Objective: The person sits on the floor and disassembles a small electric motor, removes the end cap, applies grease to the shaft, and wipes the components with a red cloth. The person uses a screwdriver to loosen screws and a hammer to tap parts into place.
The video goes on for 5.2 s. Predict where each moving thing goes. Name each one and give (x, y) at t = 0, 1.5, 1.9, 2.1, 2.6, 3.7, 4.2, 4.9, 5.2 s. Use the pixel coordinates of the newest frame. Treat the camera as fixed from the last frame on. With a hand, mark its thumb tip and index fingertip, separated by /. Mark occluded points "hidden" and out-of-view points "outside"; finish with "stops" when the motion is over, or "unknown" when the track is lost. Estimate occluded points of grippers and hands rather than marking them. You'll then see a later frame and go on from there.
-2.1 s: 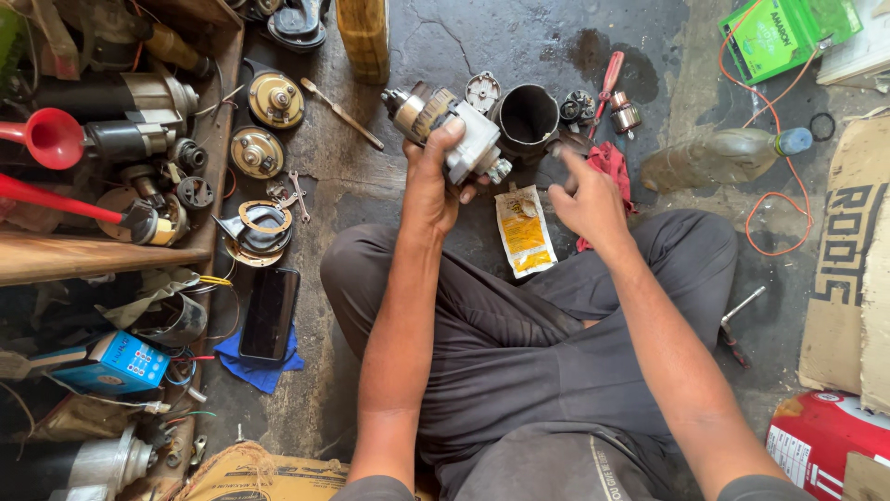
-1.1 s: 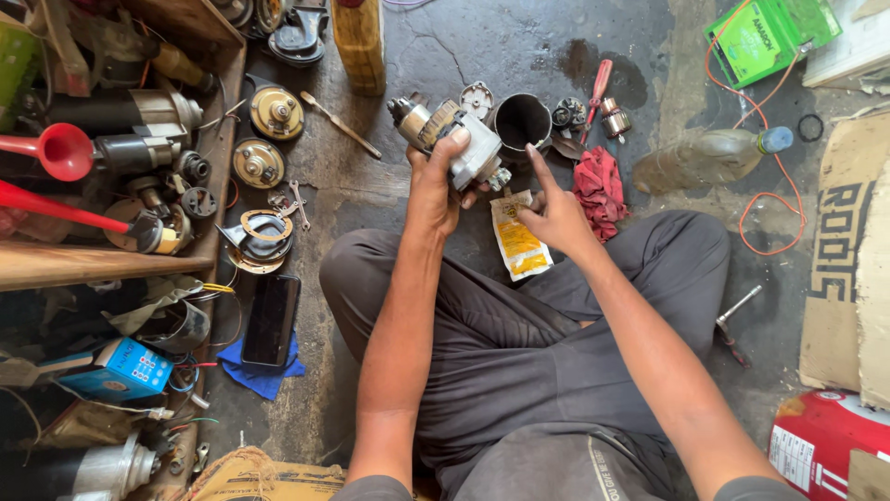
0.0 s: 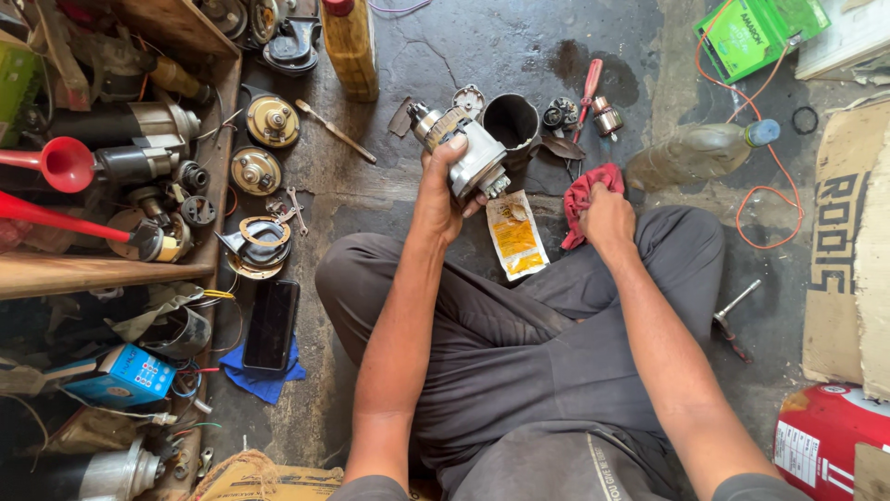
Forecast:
silver starter motor assembly: (463, 149) (470, 148) (451, 143) (459, 146) (468, 149) (476, 152) (458, 154) (478, 154) (487, 156)
red cloth: (587, 199) (531, 268) (574, 228) (574, 228) (574, 228) (610, 243) (622, 406) (674, 316) (541, 200)
left hand: (457, 140)/(464, 135) (446, 136)/(493, 143) (420, 132)/(466, 135) (433, 135)/(477, 138) (445, 139)/(483, 143) (463, 146)/(478, 143) (440, 147)/(461, 146) (462, 151)/(484, 153) (476, 154)/(507, 149)
right hand: (586, 203)/(595, 195) (540, 239)/(538, 214) (510, 241)/(527, 208) (494, 242)/(526, 205) (498, 258)/(519, 221) (626, 229)/(651, 215) (571, 401)/(552, 389) (688, 313)/(678, 295) (574, 200)/(592, 183)

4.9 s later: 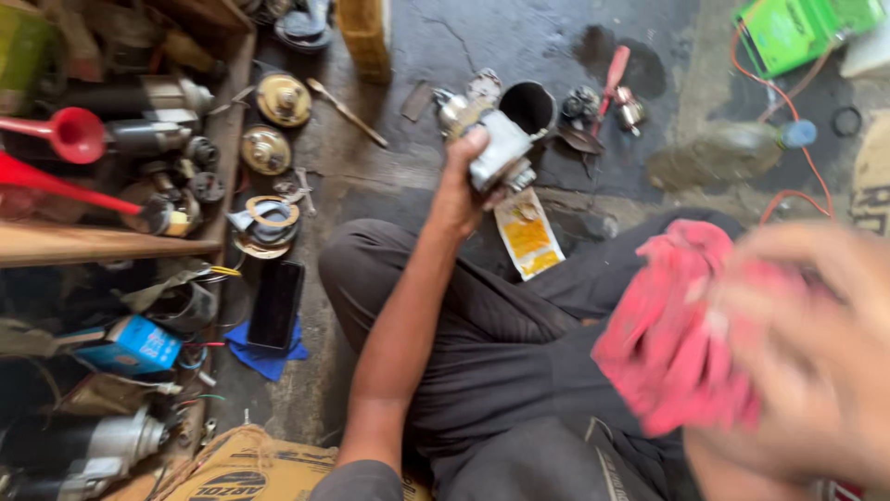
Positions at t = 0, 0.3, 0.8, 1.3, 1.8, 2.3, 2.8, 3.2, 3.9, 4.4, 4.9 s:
silver starter motor assembly: (489, 142) (499, 144) (509, 154) (500, 148) (503, 149) (508, 152) (510, 155) (509, 155) (517, 157) (512, 156) (511, 162)
red cloth: (674, 327) (550, 194) (553, 211) (532, 207) (616, 204) (611, 233) (530, 220) (541, 222) (558, 232) (546, 234) (591, 260)
left hand: (473, 138)/(497, 141) (487, 143)/(520, 138) (493, 151)/(507, 139) (491, 152)/(491, 129) (492, 154)/(487, 124) (502, 151)/(497, 132) (508, 155)/(497, 134) (512, 159)/(487, 134) (510, 164)/(503, 131) (516, 166)/(488, 124) (495, 165)/(515, 152)
right hand: (689, 325)/(680, 306) (583, 197)/(603, 179) (570, 214)/(581, 205) (531, 198)/(553, 180) (632, 190)/(636, 190) (619, 201)/(634, 206) (539, 203)/(552, 194) (544, 221)/(553, 200) (567, 210)/(578, 198) (547, 219)/(560, 193) (586, 230)/(596, 218)

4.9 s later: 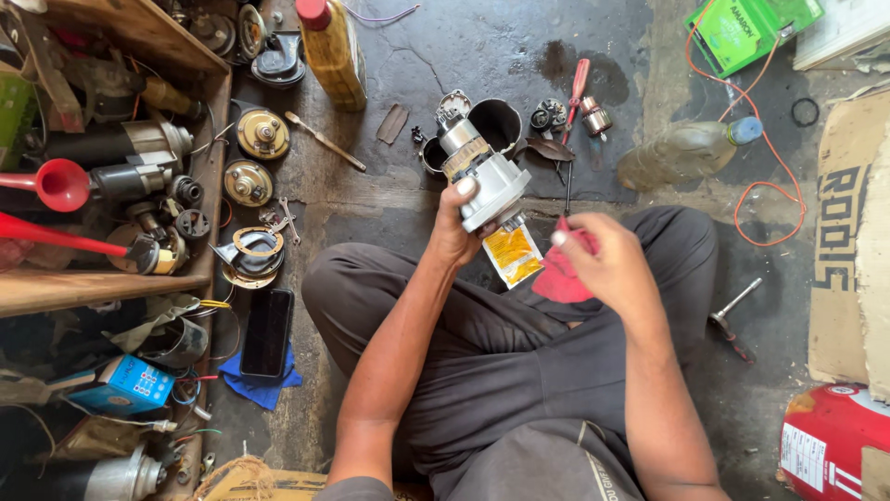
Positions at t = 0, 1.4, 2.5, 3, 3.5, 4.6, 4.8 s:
silver starter motor assembly: (483, 178) (497, 176) (505, 180) (507, 183) (440, 154) (436, 157) (486, 176)
red cloth: (565, 269) (562, 185) (562, 185) (562, 185) (562, 185) (542, 209) (539, 192)
left hand: (467, 183)/(487, 168) (492, 185)/(489, 153) (498, 189)/(495, 154) (504, 191)/(498, 156) (427, 165)/(446, 144) (406, 156)/(455, 147) (446, 161)/(510, 170)
right hand: (559, 239)/(568, 226) (521, 234)/(536, 219) (539, 222)/(522, 243) (535, 223)/(533, 232) (563, 212)/(588, 176) (563, 179)/(572, 153) (533, 122)/(542, 91)

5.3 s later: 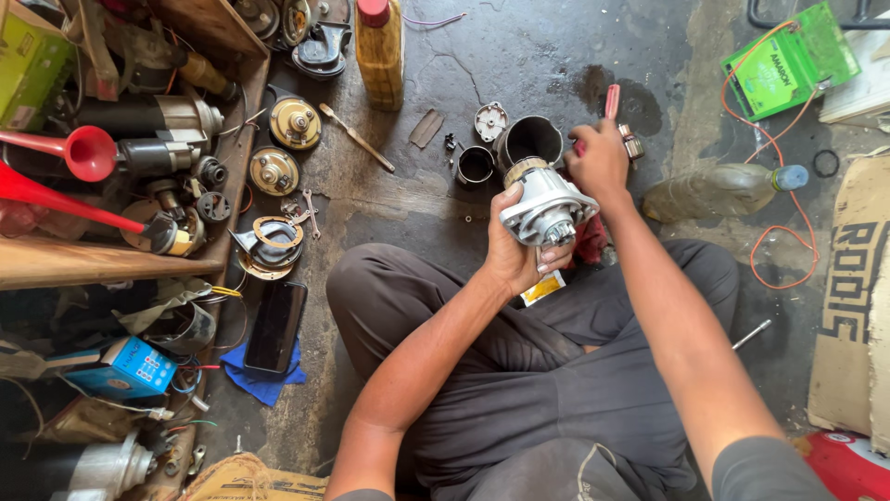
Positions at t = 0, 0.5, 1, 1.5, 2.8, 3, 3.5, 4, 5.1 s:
silver starter motor assembly: (544, 205) (551, 209) (553, 213) (545, 211) (596, 254) (606, 255) (573, 235) (549, 221) (549, 221)
red cloth: (590, 234) (625, 220) (597, 244) stops
red-handled screwdriver: (612, 106) (612, 106) (612, 106) (612, 106) (612, 106) (612, 106) (612, 106) (612, 106) (606, 147)
small black ring cap: (578, 145) (691, 162) (701, 194) (568, 240) (609, 288) (616, 294) (575, 238) (553, 216) (550, 215)
left hand: (512, 181)/(572, 203) (520, 184)/(578, 212) (522, 188)/(577, 212) (514, 189)/(570, 203) (574, 217)/(597, 285) (585, 220)/(574, 263) (532, 196)/(558, 205) (514, 177)/(545, 197) (514, 176)/(542, 192)
right hand: (566, 149)/(569, 128) (670, 159)/(700, 136) (697, 199)/(741, 181) (555, 251)/(586, 209) (575, 286)/(621, 210) (577, 260)/(632, 208) (552, 252)/(583, 205) (606, 180)/(615, 159) (582, 171)/(598, 175)

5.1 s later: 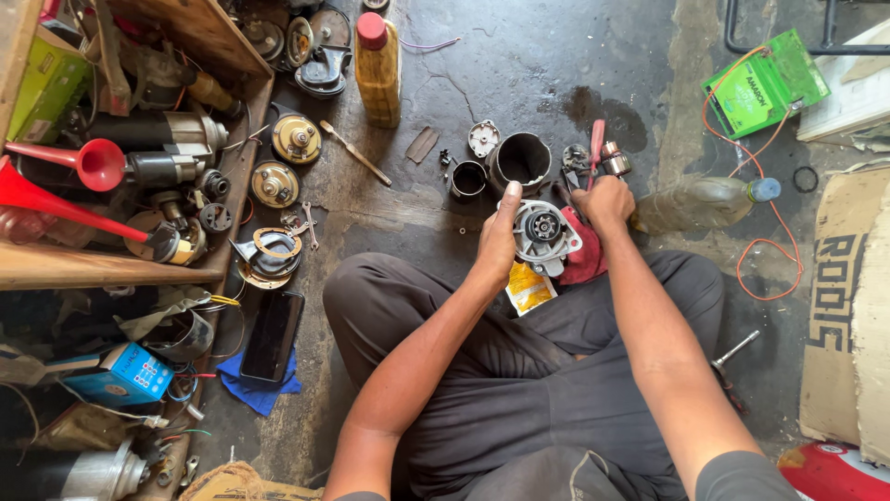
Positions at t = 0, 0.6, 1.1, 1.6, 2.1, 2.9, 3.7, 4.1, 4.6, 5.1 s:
red-handled screwdriver: (594, 160) (677, 203) (600, 253) (652, 278) (587, 261) (605, 293) (629, 263) (587, 259) (573, 274) (651, 297)
left hand: (508, 189)/(535, 205) (512, 189)/(536, 207) (511, 184)/(536, 203) (510, 187)/(534, 204) (512, 189)/(538, 201) (514, 190)/(535, 209) (527, 194)/(532, 223) (518, 190)/(541, 213) stops
right hand: (575, 185)/(589, 189) (655, 261)/(645, 243) (598, 331)/(594, 322) (635, 318)/(623, 300) (606, 316)/(595, 312) (601, 321)/(608, 319) (639, 311)/(630, 305) (598, 311)/(601, 309) (584, 317)/(588, 313) (618, 346)/(622, 322)

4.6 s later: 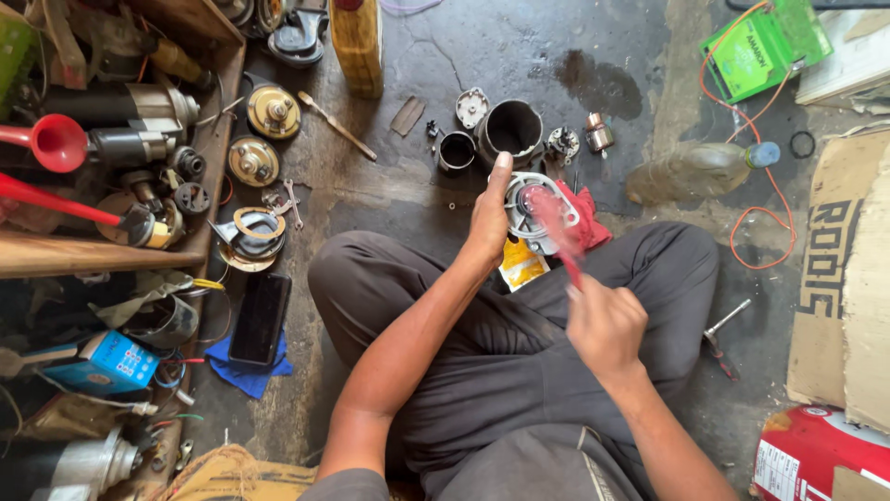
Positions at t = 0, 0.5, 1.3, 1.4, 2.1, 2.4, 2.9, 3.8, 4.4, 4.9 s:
silver starter motor assembly: (535, 209) (537, 207) (549, 223) (552, 223) (543, 223) (539, 214) (530, 203) (537, 207) (516, 200) hidden
red cloth: (585, 220) (585, 220) (585, 220) (585, 220) (585, 220) (585, 220) (585, 220) (550, 226) (530, 233) (537, 226)
red-handled screwdriver: (563, 246) (644, 267) (599, 236) (646, 246) (585, 248) (585, 231) (596, 179) (610, 183) stops
small black ring cap: (533, 200) (537, 200) (554, 223) (552, 219) (546, 219) (538, 208) (533, 197) hidden hidden hidden
left hand: (499, 160)/(531, 185) (502, 161)/(530, 179) (536, 176)/(537, 198) (529, 174)/(538, 203) (520, 171)/(539, 199) (509, 165)/(540, 190) (501, 156)/(514, 182) (527, 175)/(534, 203) (526, 176)/(526, 194) (524, 177)/(534, 206)
right hand: (575, 290)/(580, 285) (610, 319)/(614, 294) (608, 255)/(610, 225) (644, 261)/(668, 227) (588, 280)/(611, 241) (584, 257)/(603, 221) (550, 236)/(565, 217) (581, 174)/(582, 182) (550, 215)/(565, 205) (555, 231)/(562, 206)

